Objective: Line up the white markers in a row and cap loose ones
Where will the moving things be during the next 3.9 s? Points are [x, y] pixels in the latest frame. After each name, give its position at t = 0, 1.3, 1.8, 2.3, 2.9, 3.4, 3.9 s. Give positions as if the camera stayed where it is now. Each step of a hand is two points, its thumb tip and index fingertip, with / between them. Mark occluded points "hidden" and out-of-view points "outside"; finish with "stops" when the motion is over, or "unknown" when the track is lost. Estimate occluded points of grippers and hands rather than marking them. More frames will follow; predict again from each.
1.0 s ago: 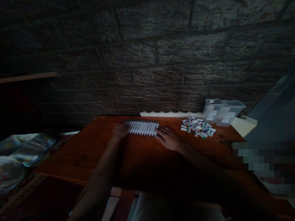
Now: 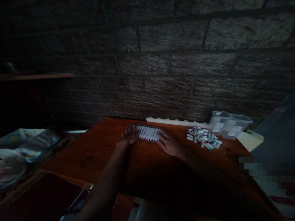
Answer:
left hand: [140, 130]/[136, 126] [146, 132]/[139, 126] [147, 133]/[140, 125] [149, 132]/[141, 124] [150, 130]/[142, 122] [150, 128]/[141, 120] [191, 146]/[187, 131]
right hand: [158, 142]/[157, 134] [156, 140]/[154, 133] [153, 140]/[152, 133] [154, 138]/[153, 131] [155, 134]/[154, 129] [158, 130]/[157, 124] [194, 135]/[198, 128]

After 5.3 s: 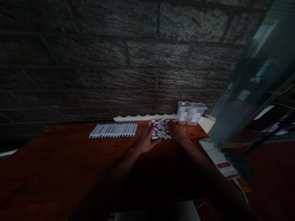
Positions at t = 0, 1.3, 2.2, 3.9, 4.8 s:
pile of marker caps: [161, 129] [161, 131] [157, 134] hidden [159, 129]
left hand: [160, 141]/[154, 125] [163, 143]/[153, 125] [162, 141]/[150, 125] [158, 167]/[161, 144] [155, 126]/[152, 121]
right hand: [168, 125]/[170, 123] [159, 121]/[162, 120] unknown

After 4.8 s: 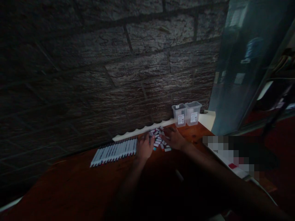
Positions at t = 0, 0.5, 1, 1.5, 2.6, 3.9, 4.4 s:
left hand: [154, 137]/[150, 133] [154, 152]/[153, 162] [144, 146]/[146, 145] [147, 149]/[149, 149] [154, 153]/[149, 159] [151, 151]/[145, 159] [152, 149]/[147, 156]
right hand: [160, 135]/[160, 131] [171, 127]/[171, 133] [172, 173]/[171, 171] [159, 142]/[155, 141] [166, 131]/[166, 132] [164, 133]/[166, 139] [163, 131]/[167, 136]

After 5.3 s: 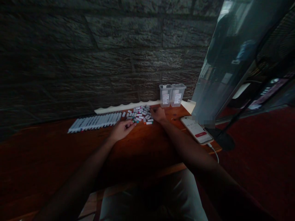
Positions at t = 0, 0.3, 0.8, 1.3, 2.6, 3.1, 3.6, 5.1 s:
white marker: hidden hidden [116, 118] [116, 118] [112, 109] [127, 121] [128, 122] [125, 118]
left hand: [135, 125]/[132, 129] [131, 123]/[130, 126] [121, 121]/[118, 123] [124, 122]/[120, 125] [113, 111]/[117, 111] [129, 116]/[133, 121] [130, 116]/[135, 121] [128, 116]/[130, 117]
right hand: [150, 108]/[151, 113] [149, 110]/[150, 114] [149, 111]/[150, 115] [148, 112]/[149, 116] [140, 124]/[141, 121] [143, 119]/[141, 118] [142, 119]/[141, 119] [148, 126]/[147, 125]

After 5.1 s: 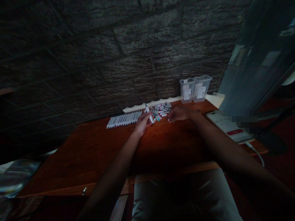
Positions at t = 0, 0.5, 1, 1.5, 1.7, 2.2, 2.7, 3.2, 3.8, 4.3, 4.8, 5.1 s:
right hand: [170, 122]/[170, 120] [166, 123]/[166, 122] [159, 116]/[156, 115] [159, 117]/[157, 114] [159, 116]/[157, 115] [160, 114]/[156, 113] [159, 116]/[156, 115] [159, 117]/[156, 115] [159, 118]/[156, 115] [159, 119]/[156, 116] stops

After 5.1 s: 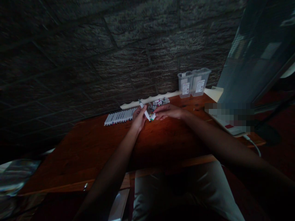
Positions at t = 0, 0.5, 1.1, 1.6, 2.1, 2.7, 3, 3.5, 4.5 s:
white marker: [145, 110] [148, 112] [153, 117] [154, 117] [145, 108] [148, 109] [149, 108] [157, 101] [162, 94]
white cap with green end: [153, 117] [157, 107] [157, 101] [156, 101] hidden hidden hidden hidden hidden
left hand: [147, 106]/[146, 109] [151, 109]/[148, 111] [156, 115]/[156, 114] [156, 116]/[157, 114] [145, 106]/[144, 105] [146, 107]/[145, 105] [147, 107]/[145, 105] [142, 106]/[144, 106] [146, 108]/[147, 109]
right hand: [156, 116]/[153, 114] [159, 106]/[157, 103] [161, 99]/[159, 97] [161, 100]/[159, 98] [159, 106]/[157, 103] [156, 117]/[154, 111] [156, 115]/[154, 111] [156, 107]/[157, 108] [162, 94]/[161, 101]

